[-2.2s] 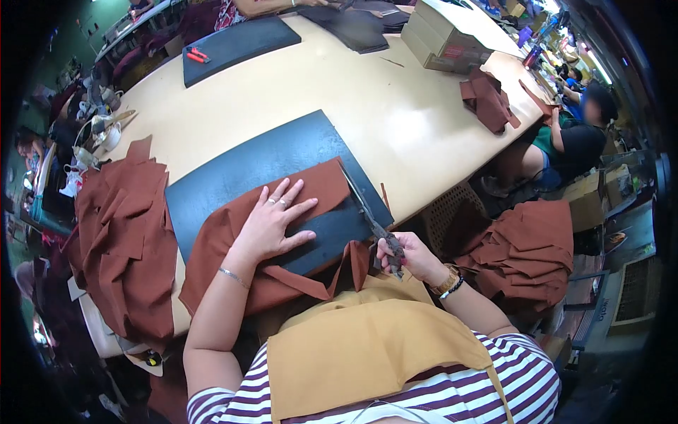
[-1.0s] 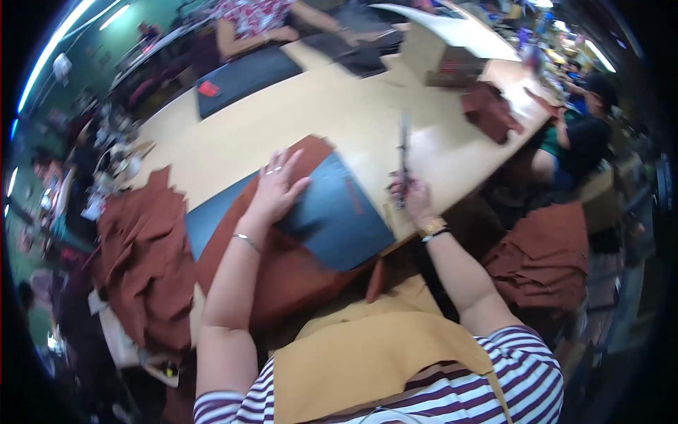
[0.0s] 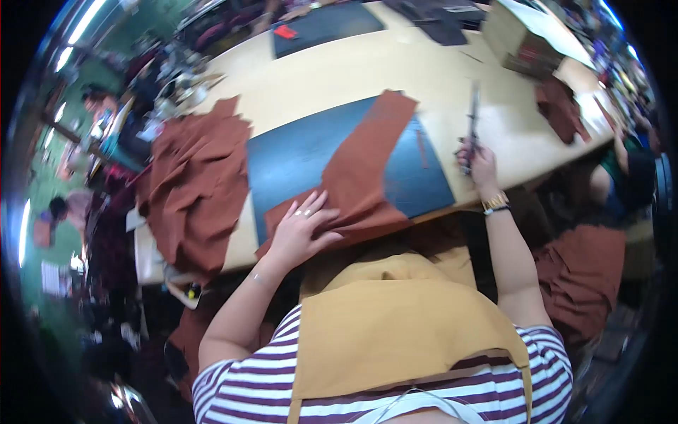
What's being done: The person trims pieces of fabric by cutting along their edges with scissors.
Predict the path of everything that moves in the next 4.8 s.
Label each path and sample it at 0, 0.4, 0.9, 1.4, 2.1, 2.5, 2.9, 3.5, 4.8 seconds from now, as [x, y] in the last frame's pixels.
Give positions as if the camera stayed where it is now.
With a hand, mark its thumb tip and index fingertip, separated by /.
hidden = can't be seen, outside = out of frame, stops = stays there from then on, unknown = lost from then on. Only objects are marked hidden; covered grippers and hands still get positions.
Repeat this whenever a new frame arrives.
large metal scissors: [471, 136] [484, 110] [490, 127] stops
rust-brown fabric piece: [344, 196] [219, 195] [216, 180] stops
rust-brown fabric piece: [588, 270] [588, 270] [588, 270] [588, 270] [603, 265] [614, 238] [300, 98] [316, 142] [307, 130]
left hand: [337, 235]/[334, 211] [138, 186]/[134, 171] [383, 299]/[475, 248] [447, 391]/[493, 379] [390, 182]/[397, 174] [389, 177]/[395, 166] [287, 153]/[309, 137] [294, 178]/[270, 153] [230, 115]/[236, 107]
right hand: [468, 141]/[459, 139] [482, 130]/[487, 124] [444, 245]/[446, 236] [491, 254]/[499, 253] [586, 251]/[590, 252] [594, 159]/[597, 159] [358, 169]/[347, 172] [442, 163]/[435, 158] [443, 59]/[460, 28]

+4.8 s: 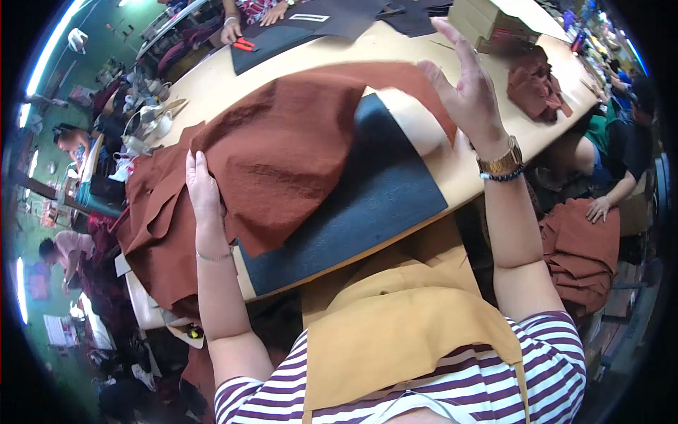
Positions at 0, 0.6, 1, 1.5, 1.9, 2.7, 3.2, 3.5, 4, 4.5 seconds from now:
large metal scissors: [472, 119] [472, 119] [472, 119] [472, 119] [472, 119] [470, 118] [480, 123] [474, 178] [437, 218] [435, 214]
rust-brown fabric piece: [281, 154] [242, 164] [294, 190] [309, 221] [257, 240] [264, 197] [229, 220] [248, 197] [259, 193] [257, 189]
left hand: [196, 152]/[201, 140] [286, 195]/[278, 188] [342, 264]/[318, 217] [258, 289]/[255, 279] [177, 188]/[167, 177] [271, 183]/[255, 141] [400, 188]/[396, 160] [367, 171]/[371, 155] [386, 209]/[379, 168] [387, 212]/[381, 170]
right hand: [424, 63]/[441, 25] [385, 187]/[386, 172] [394, 187]/[377, 163] [476, 203]/[482, 195] [417, 113]/[397, 108] [477, 147]/[480, 137] [478, 136]/[483, 139] [487, 181]/[473, 198] [458, 234]/[445, 244] [446, 240]/[445, 247]

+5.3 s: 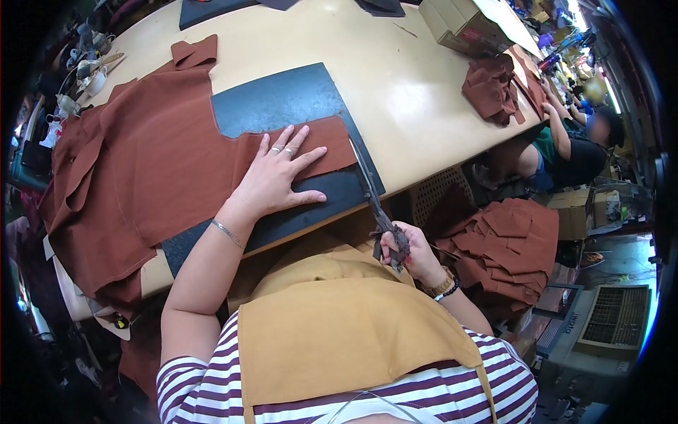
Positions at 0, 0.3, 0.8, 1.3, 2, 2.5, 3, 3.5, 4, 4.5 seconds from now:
large metal scissors: [376, 207] [378, 201] [381, 201] [382, 199] [413, 180] [401, 197] [382, 236] [358, 236] [362, 239] [345, 230]
rust-brown fabric piece: [175, 161] [175, 160] [175, 159] [175, 157] [192, 140] [209, 97] [191, 121] stops
right hand: [384, 236]/[385, 242] [382, 224]/[377, 232] [381, 220]/[377, 227] [380, 217]/[377, 222] [425, 188]/[408, 203] [423, 220]/[413, 233] [420, 258]/[411, 261] [390, 260]/[388, 261] [387, 264]/[394, 264] [373, 257]/[376, 257]

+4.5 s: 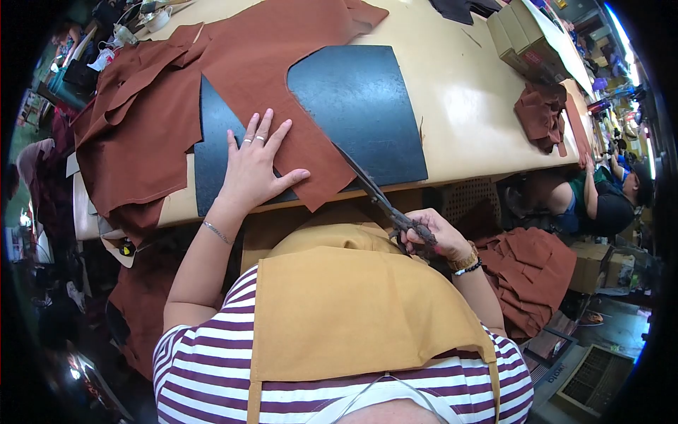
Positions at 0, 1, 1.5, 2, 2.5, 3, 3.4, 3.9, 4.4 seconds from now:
large metal scissors: [385, 202] [378, 199] [378, 198] [382, 203] [379, 201] [370, 190] [372, 191] [370, 188] [372, 193]
rust-brown fabric piece: [260, 64] hidden hidden hidden [272, 65] [279, 67] [284, 74] [278, 72] [276, 81]
right hand: [403, 237]/[405, 239] [392, 225]/[394, 231] [394, 228]/[398, 234] [398, 233]/[402, 240] [393, 229]/[397, 236] [383, 217]/[386, 225] stops

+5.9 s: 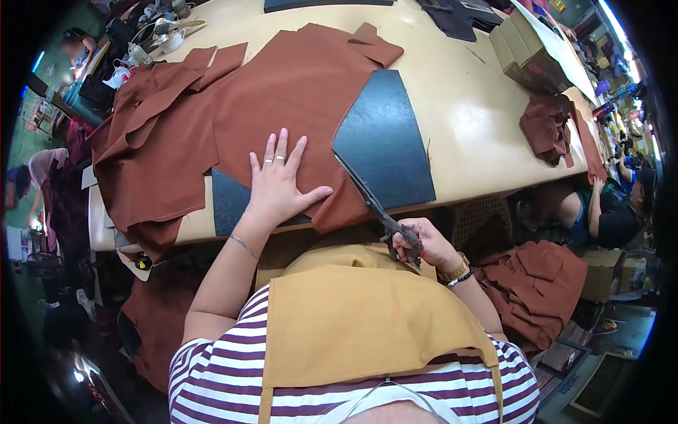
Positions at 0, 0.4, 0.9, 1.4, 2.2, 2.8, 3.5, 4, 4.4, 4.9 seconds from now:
large metal scissors: [381, 214] [384, 213] [384, 207] [384, 205] [390, 210] [394, 207] [394, 201] [394, 206] [394, 205] [393, 197]
rust-brown fabric piece: [281, 117] [284, 120] [283, 119] [285, 125] [287, 136] hidden hidden [327, 172] [327, 172] [301, 137]
left hand: [326, 192]/[301, 138] [339, 193]/[311, 147] [323, 179]/[316, 126] [339, 190]/[320, 138] [338, 174]/[321, 132] unknown
right hand: [393, 238]/[397, 246] [394, 236]/[398, 246] [392, 229]/[392, 237] [394, 226]/[392, 236] [395, 228]/[392, 240] [398, 223]/[397, 236] [400, 215]/[398, 228] [398, 221]/[395, 233] [398, 220]/[395, 230] [411, 211]/[398, 228]

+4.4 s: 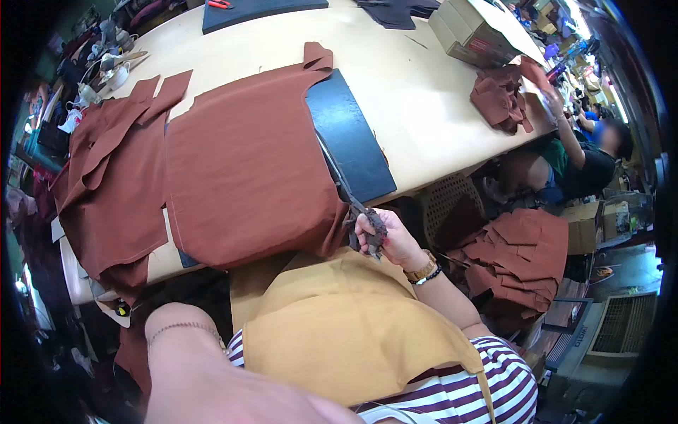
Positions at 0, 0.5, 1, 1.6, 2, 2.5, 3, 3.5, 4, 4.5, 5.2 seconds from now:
rust-brown fabric piece: [249, 164] [249, 151] [256, 154] [261, 160] [264, 164] [264, 165] [264, 165] [264, 166] [279, 173] stops
right hand: [360, 217]/[360, 228] [372, 205]/[363, 225] [361, 214]/[360, 230] [358, 214]/[361, 230] [356, 211]/[359, 228] [355, 212]/[357, 228] [353, 214]/[355, 230] [355, 221]/[350, 230] [357, 217]/[359, 232] stops

